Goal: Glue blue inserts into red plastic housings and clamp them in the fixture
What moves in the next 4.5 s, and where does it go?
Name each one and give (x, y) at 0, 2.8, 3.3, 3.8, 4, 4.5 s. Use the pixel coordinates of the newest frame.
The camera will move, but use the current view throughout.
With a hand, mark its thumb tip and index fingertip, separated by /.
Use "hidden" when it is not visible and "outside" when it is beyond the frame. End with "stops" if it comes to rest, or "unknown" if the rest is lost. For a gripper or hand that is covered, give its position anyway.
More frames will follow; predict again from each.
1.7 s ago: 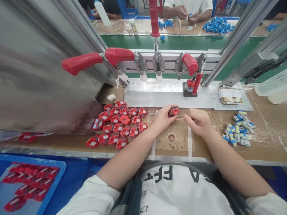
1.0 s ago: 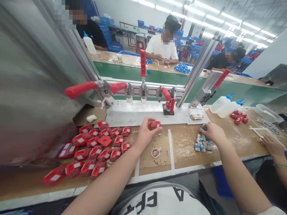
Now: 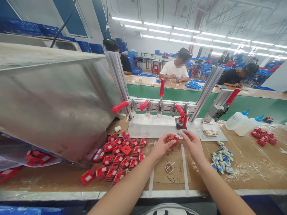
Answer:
red plastic housing: (174, 139) (211, 123) (213, 125) stops
red toggle clamp lever: (185, 121) (185, 121) (185, 121) (192, 118) (195, 116) (197, 112)
large red press lever: (233, 97) (222, 123) (221, 127) stops
left hand: (176, 141)/(175, 137) (215, 128)/(212, 125) (176, 144)/(175, 140) (179, 128)/(186, 124) (176, 125)/(181, 119) (141, 137)/(146, 132)
right hand: (182, 134)/(180, 131) (221, 126)/(219, 128) (215, 128)/(218, 130) (199, 118)/(196, 124) (198, 122)/(198, 121) (213, 100)/(198, 103)

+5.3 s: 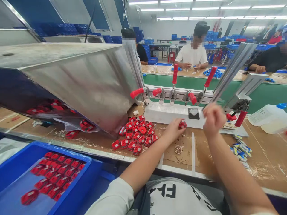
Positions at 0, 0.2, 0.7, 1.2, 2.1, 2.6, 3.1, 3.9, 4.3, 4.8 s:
thin wooden glue stick: (180, 148) (180, 147) (186, 139) (186, 125) (181, 147) (188, 130) (187, 126) (188, 127) (179, 147) (179, 146)
left hand: (183, 128)/(183, 120) (183, 128)/(183, 122) (185, 133)/(184, 123) (186, 134)/(184, 124) (182, 132)/(185, 124) (183, 133)/(185, 124) (183, 133)/(185, 125) (183, 132)/(184, 124) (185, 127)/(182, 120) (185, 124)/(183, 116)
right hand: (204, 96)/(201, 104) (184, 134)/(191, 137) (188, 133)/(195, 139) (190, 124)/(194, 131) (183, 144)/(191, 146) (190, 128)/(195, 135) (189, 126)/(193, 133) (191, 127)/(197, 134) (181, 143)/(189, 146) (228, 145)/(231, 148)

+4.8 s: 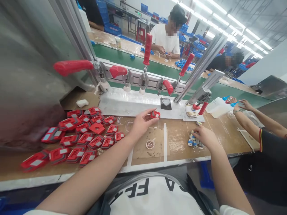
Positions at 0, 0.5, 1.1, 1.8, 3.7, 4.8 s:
red plastic housing: (155, 115) (159, 118) (161, 124) (170, 109) (167, 100) (167, 100)
small blue insert: (193, 133) (183, 125) (167, 123) hidden hidden hidden
red toggle clamp lever: (187, 64) (187, 64) (187, 64) (187, 64) (172, 91) (171, 101)
left hand: (159, 118)/(156, 109) (161, 124)/(158, 114) (163, 130)/(162, 119) (170, 115)/(170, 107) (169, 103)/(167, 99) (149, 131)/(150, 123)
right hand: (193, 132)/(194, 135) (182, 127)/(180, 124) (167, 126)/(164, 120) (172, 109)/(166, 109) (172, 101)/(168, 100) (153, 142)/(160, 142)

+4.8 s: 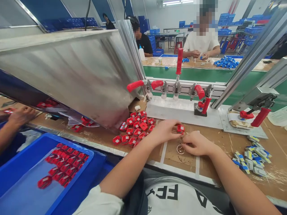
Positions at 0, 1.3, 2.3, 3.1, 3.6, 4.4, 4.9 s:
thin wooden glue stick: (182, 148) (192, 126) (182, 148) (192, 124) (192, 124) (190, 127) (191, 127)
red plastic housing: (180, 128) (187, 128) (185, 125) stops
left hand: (179, 134)/(181, 127) (189, 134)/(190, 127) (187, 131)/(187, 122) stops
right hand: (183, 146)/(191, 148) (196, 124)/(204, 129) (186, 147)/(194, 148) (196, 121)/(201, 131) (195, 122)/(202, 131) (195, 125)/(203, 132) (196, 125)/(204, 132)

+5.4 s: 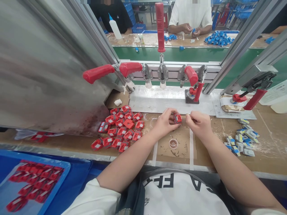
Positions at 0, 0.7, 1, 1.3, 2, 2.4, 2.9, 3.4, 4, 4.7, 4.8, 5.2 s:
thin wooden glue stick: (183, 118) (183, 119) (184, 118) (184, 118) (175, 142) stops
red plastic housing: (178, 118) (177, 118) (178, 118) (179, 118) (178, 113) (176, 114) (178, 118) (177, 119) (179, 121) (186, 109) (182, 103) (190, 108)
small blue insert: hidden hidden hidden hidden (223, 116) (242, 116) (218, 121) (190, 116) (184, 119) hidden hidden hidden
left hand: (180, 125)/(178, 115) (181, 125)/(177, 115) (183, 126)/(178, 115) (182, 126)/(177, 114) (181, 120)/(176, 110) (180, 121)/(179, 111) (180, 123)/(177, 113) (180, 126)/(178, 115) (176, 123)/(184, 118) (188, 114)/(188, 106) (186, 108)/(184, 102) (195, 114)/(192, 107)
right hand: (188, 115)/(197, 124) (187, 117)/(197, 125) (187, 114)/(196, 123) (187, 115)/(196, 123) (224, 118)/(223, 123) (237, 119)/(243, 121) (221, 123)/(217, 116) (192, 115)/(189, 111) (184, 121)/(185, 116) (201, 108)/(193, 108) unknown

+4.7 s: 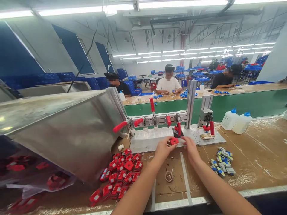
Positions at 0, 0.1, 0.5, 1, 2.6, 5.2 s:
red plastic housing: (174, 142) (170, 137) (176, 140) (205, 131) (205, 125) (198, 129)
large red press lever: (212, 128) (212, 128) (209, 126) (220, 114) (216, 125) (204, 128)
left hand: (176, 145)/(175, 139) (174, 141)/(172, 137) (180, 144)/(178, 139) (209, 135)/(206, 131) (209, 128)/(205, 125) (172, 149)/(170, 143)

